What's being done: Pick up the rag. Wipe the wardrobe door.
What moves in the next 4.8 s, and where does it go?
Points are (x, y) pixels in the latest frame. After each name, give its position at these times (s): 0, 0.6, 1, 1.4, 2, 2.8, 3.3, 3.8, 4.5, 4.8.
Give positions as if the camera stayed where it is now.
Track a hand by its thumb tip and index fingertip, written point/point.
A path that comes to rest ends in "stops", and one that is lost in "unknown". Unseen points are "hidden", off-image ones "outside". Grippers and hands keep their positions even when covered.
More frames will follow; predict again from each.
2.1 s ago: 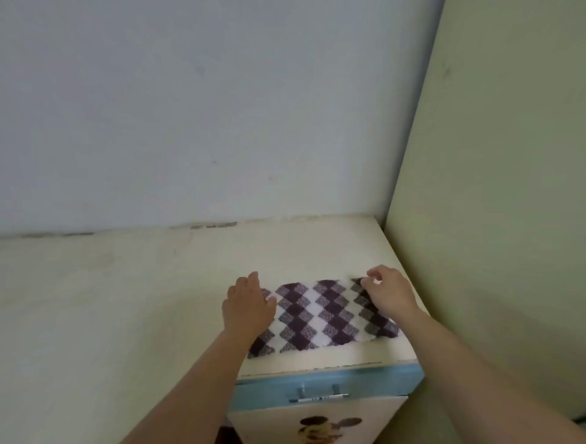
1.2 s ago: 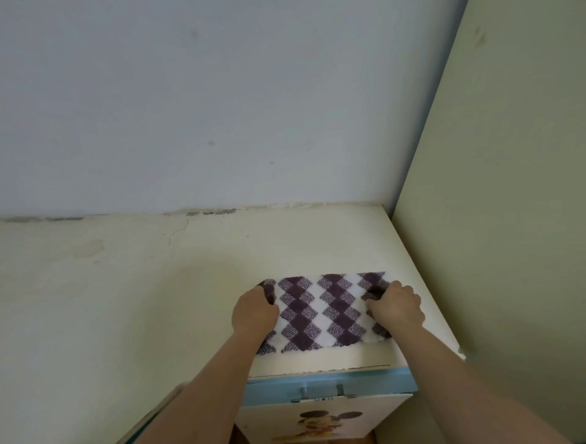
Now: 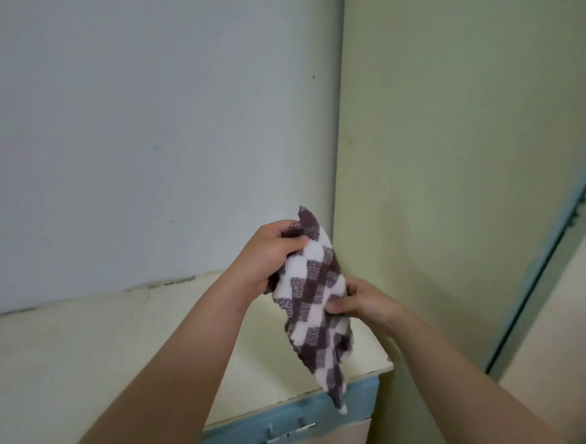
purple and white checkered rag: (313, 302) (406, 237) outside outside outside outside outside outside outside outside
left hand: (307, 240)/(318, 234) (384, 87)/(391, 95) (582, 41)/outside outside outside outside outside outside outside outside
right hand: (325, 314)/(313, 293) (430, 264)/(412, 251) outside outside outside outside outside outside outside outside

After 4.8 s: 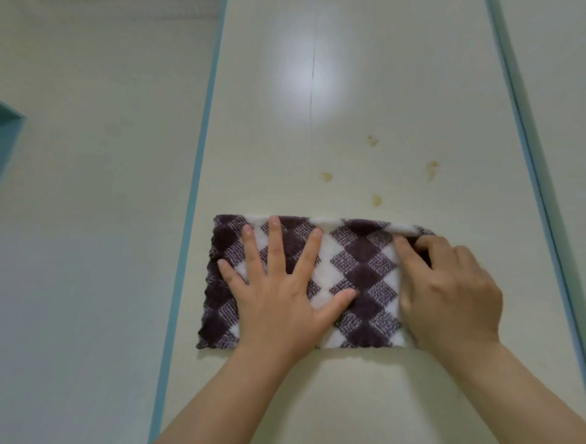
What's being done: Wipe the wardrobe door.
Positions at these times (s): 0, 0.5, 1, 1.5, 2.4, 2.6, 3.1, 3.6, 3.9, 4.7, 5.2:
purple and white checkered rag: (325, 283) (335, 271) (332, 273) (317, 212) (390, 136) (408, 141) (414, 151) (357, 78) (334, 53) (296, 89) (292, 50)
left hand: (349, 278)/(310, 230) (357, 274)/(313, 214) (359, 276)/(308, 215) (333, 207)/(295, 155) (412, 131)/(376, 86) (432, 135)/(394, 89) (433, 145)/(401, 96) (374, 72)/(347, 34) (342, 45)/(317, 11) (295, 90)/(282, 57) (286, 48)/(265, 18)
right hand: (420, 269)/(407, 242) (410, 264)/(409, 218) (356, 261)/(376, 213) (336, 197)/(344, 154) (415, 122)/(424, 87) (434, 128)/(444, 93) (441, 136)/(449, 100) (381, 64)/(389, 33) (360, 37)/(367, 10) (308, 83)/(303, 57) (303, 43)/(300, 16)

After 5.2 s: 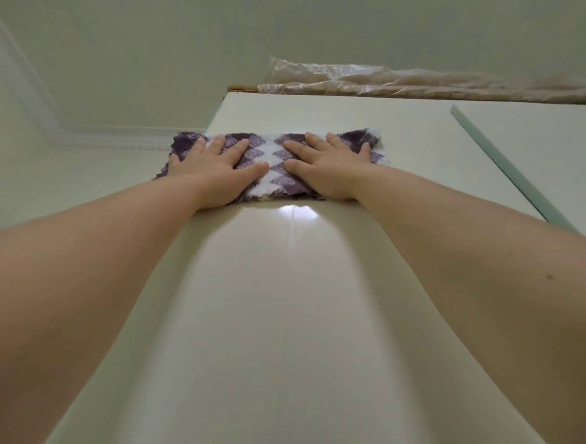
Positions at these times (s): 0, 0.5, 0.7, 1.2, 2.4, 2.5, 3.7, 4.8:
purple and white checkered rag: (273, 166) (363, 165) (398, 172) (423, 198) (463, 308) (473, 333) outside outside
left hand: (265, 163)/(245, 137) (363, 163)/(338, 137) (404, 169)/(377, 140) (431, 200)/(397, 162) (468, 315)/(417, 240) (480, 342)/(422, 258) outside/(404, 409) outside
right hand: (285, 159)/(284, 137) (380, 160)/(375, 137) (420, 166)/(414, 142) (450, 195)/(443, 165) (503, 309)/(487, 250) (513, 335)/(495, 269) outside/(537, 428) outside

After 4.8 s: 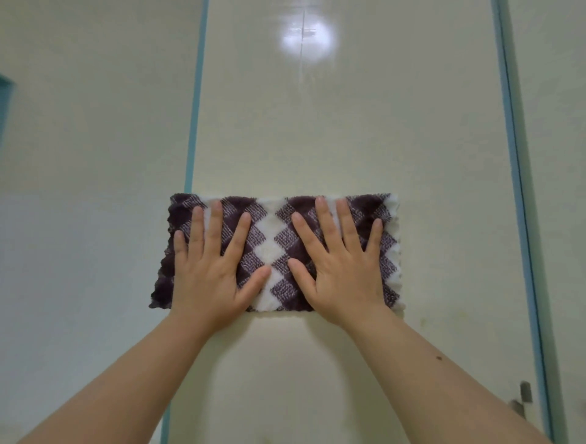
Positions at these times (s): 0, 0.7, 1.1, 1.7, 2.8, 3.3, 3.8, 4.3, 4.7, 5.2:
purple and white checkered rag: (276, 254) (388, 286) (400, 297) (326, 335) (315, 424) outside (370, 431) (260, 437) outside outside
left hand: (267, 261)/(244, 214) (372, 293)/(350, 237) (387, 300)/(375, 244) (310, 339)/(305, 278) (303, 429)/(273, 367) outside/(362, 388) outside/(358, 377) outside/(230, 387) outside/(253, 431) outside
right hand: (292, 257)/(300, 213) (404, 290)/(413, 247) (419, 305)/(438, 267) (343, 345)/(370, 301) (335, 427)/(339, 372) outside/(419, 406) (380, 438)/(384, 379) (267, 441)/(260, 386) outside/(292, 424) outside

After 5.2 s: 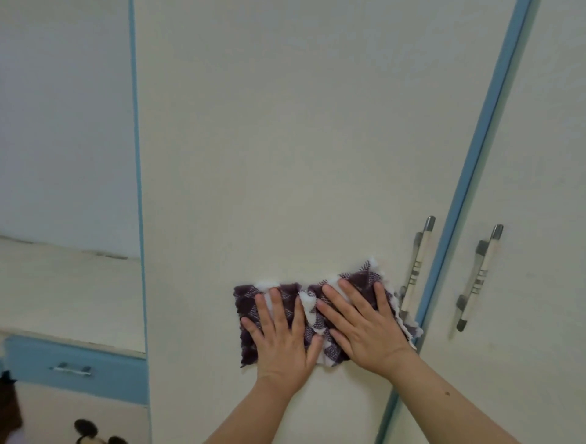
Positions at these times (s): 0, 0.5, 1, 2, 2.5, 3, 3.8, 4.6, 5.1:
purple and white checkered rag: (320, 320) (303, 267) (308, 192) (311, 253) (218, 232) (220, 284) (325, 358) (324, 369) (227, 364)
left hand: (313, 321)/(286, 285) (298, 276)/(279, 231) (301, 204)/(292, 152) (301, 259)/(300, 213) (207, 240)/(175, 202) (212, 295)/(176, 269) (327, 366)/(283, 343) (319, 371)/(273, 361) (228, 375)/(181, 366)
right hand: (330, 322)/(317, 290) (305, 268)/(299, 232) (315, 193)/(322, 151) (319, 259)/(341, 222) (229, 230)/(225, 189) (231, 285)/(219, 249) (338, 354)/(319, 328) (332, 364)/(309, 341) (229, 360)/(209, 336)

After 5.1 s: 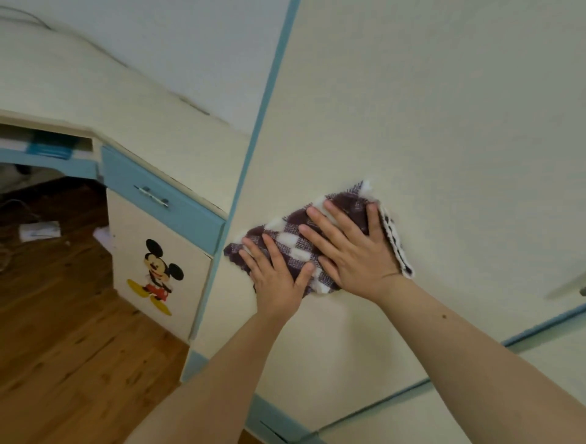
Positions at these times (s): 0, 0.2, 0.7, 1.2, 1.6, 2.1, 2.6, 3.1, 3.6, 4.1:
purple and white checkered rag: (313, 249) (290, 228) (268, 227) (333, 302) (392, 355) (402, 369) (330, 336) (259, 296) (236, 293) (267, 332)
left hand: (313, 260)/(262, 231) (292, 243)/(243, 226) (267, 248)/(231, 241) (337, 319)/(296, 304) (397, 373)/(345, 357) (405, 379)/(354, 366) (335, 344)/(287, 336) (260, 305)/(222, 294) (243, 305)/(206, 300) (270, 346)/(235, 334)
right hand: (318, 246)/(306, 214) (292, 227)/(275, 195) (267, 226)/(251, 199) (334, 300)/(313, 277) (395, 356)/(370, 334) (410, 366)/(377, 346) (339, 339)/(311, 321) (263, 299)/(243, 282) (231, 302)/(213, 282) (267, 342)/(246, 331)

